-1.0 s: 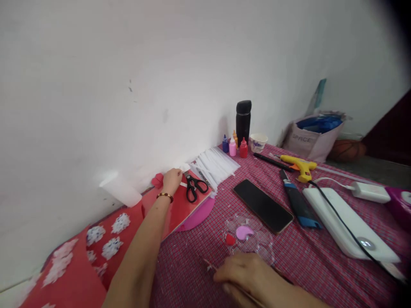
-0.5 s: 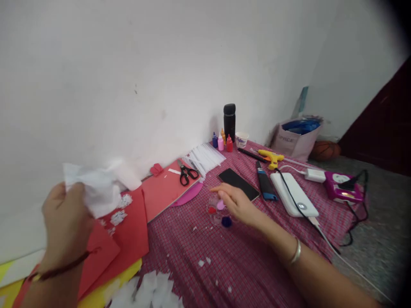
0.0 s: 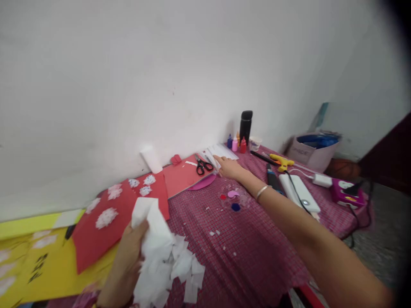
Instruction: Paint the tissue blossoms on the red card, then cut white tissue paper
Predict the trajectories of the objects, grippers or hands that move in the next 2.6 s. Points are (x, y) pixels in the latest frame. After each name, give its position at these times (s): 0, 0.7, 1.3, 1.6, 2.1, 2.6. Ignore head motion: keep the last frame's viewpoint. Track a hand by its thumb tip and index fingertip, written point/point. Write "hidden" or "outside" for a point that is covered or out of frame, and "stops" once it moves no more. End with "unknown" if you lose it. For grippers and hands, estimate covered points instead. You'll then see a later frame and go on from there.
right hand: (216, 170)/(211, 160) (188, 204)/(183, 213) (194, 205)/(180, 206) (196, 203)/(183, 207) (199, 197)/(185, 200) (199, 199)/(187, 185)

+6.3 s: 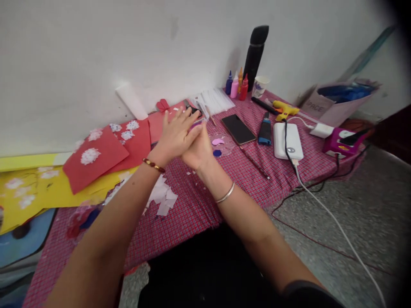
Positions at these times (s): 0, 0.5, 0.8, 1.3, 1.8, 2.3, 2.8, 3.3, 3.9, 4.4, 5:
white tissue sheet: hidden hidden hidden hidden (151, 167) (150, 171) (151, 172) (149, 175) (145, 171) (161, 178) (156, 175)
left hand: (205, 129)/(201, 115) (220, 125)/(210, 99) unknown

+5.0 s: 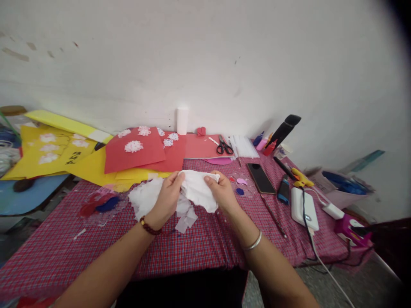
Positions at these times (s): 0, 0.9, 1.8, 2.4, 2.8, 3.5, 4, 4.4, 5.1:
left hand: (187, 174)/(186, 180) (190, 177)/(188, 173) (173, 169)/(174, 174) (182, 174)/(176, 190) (189, 181)/(188, 179) (180, 174)/(176, 169) (202, 191)/(200, 188) (196, 190)/(193, 193) (198, 190)/(198, 193)
right hand: (204, 177)/(207, 180) (216, 171)/(217, 173) (205, 179)/(207, 177) (206, 184)/(210, 188) (207, 177)/(208, 177) (214, 177)/(211, 176) (206, 186)/(201, 186) (202, 191)/(196, 191) (200, 188)/(203, 190)

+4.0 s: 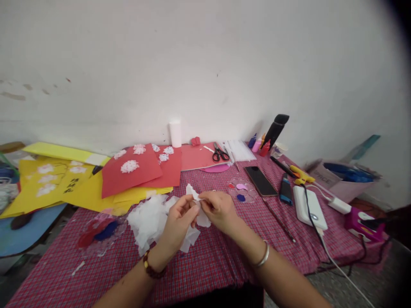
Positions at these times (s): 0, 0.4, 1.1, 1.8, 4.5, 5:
white tissue sheet: (196, 202) (193, 209) (195, 210) (199, 187) (164, 196) (173, 194)
thin round white tissue layer: hidden hidden hidden hidden (215, 195) (213, 181)
left hand: (199, 205)/(198, 201) (194, 205)/(190, 208) (195, 204)/(195, 207) (178, 203)/(177, 203) (166, 185)/(160, 185) (176, 191)/(172, 190)
right hand: (203, 199)/(198, 199) (200, 204)/(194, 205) (196, 202)/(200, 203) (221, 175)/(219, 178) (218, 179)/(221, 182) (207, 191)/(205, 190)

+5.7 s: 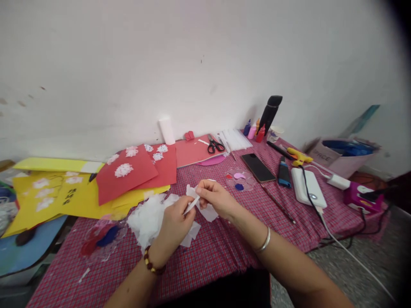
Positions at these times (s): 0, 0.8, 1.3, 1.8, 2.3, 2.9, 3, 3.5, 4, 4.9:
white tissue sheet: (192, 200) (194, 208) (194, 213) (194, 218) (194, 218) (195, 211) (195, 211) (195, 210) (196, 208) (198, 204)
left hand: (191, 207)/(196, 204) (191, 201)/(192, 205) (193, 203)/(193, 208) (196, 206)/(198, 213) (197, 207)/(201, 214) (187, 199)/(197, 211) (194, 205)/(197, 214) (192, 203)/(198, 214) (193, 203)/(198, 211) (190, 204)/(190, 210)
right hand: (195, 189)/(200, 195) (192, 200)/(195, 198) (194, 206)/(194, 203) (194, 208)/(193, 208) (195, 203)/(193, 204) (192, 206)/(194, 203) (193, 205)/(194, 203) (192, 207)/(195, 205) (193, 199)/(195, 203) (200, 186)/(203, 190)

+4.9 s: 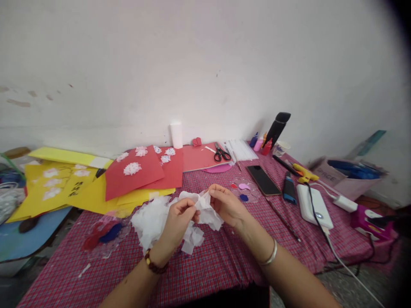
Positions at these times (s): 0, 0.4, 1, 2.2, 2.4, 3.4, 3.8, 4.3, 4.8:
left hand: (197, 209)/(196, 215) (197, 200)/(195, 210) (198, 204)/(199, 212) (198, 214)/(198, 218) (194, 212)/(194, 216) (189, 208)/(189, 213) (192, 212)/(194, 218) (192, 203)/(192, 203) (194, 204)/(191, 209)
right hand: (209, 192)/(211, 196) (201, 200)/(205, 202) (200, 200)/(205, 203) (203, 206)/(200, 205) (210, 197)/(208, 197) (213, 188)/(215, 191) (202, 204)/(202, 198) (205, 201)/(207, 204) (204, 204)/(204, 207)

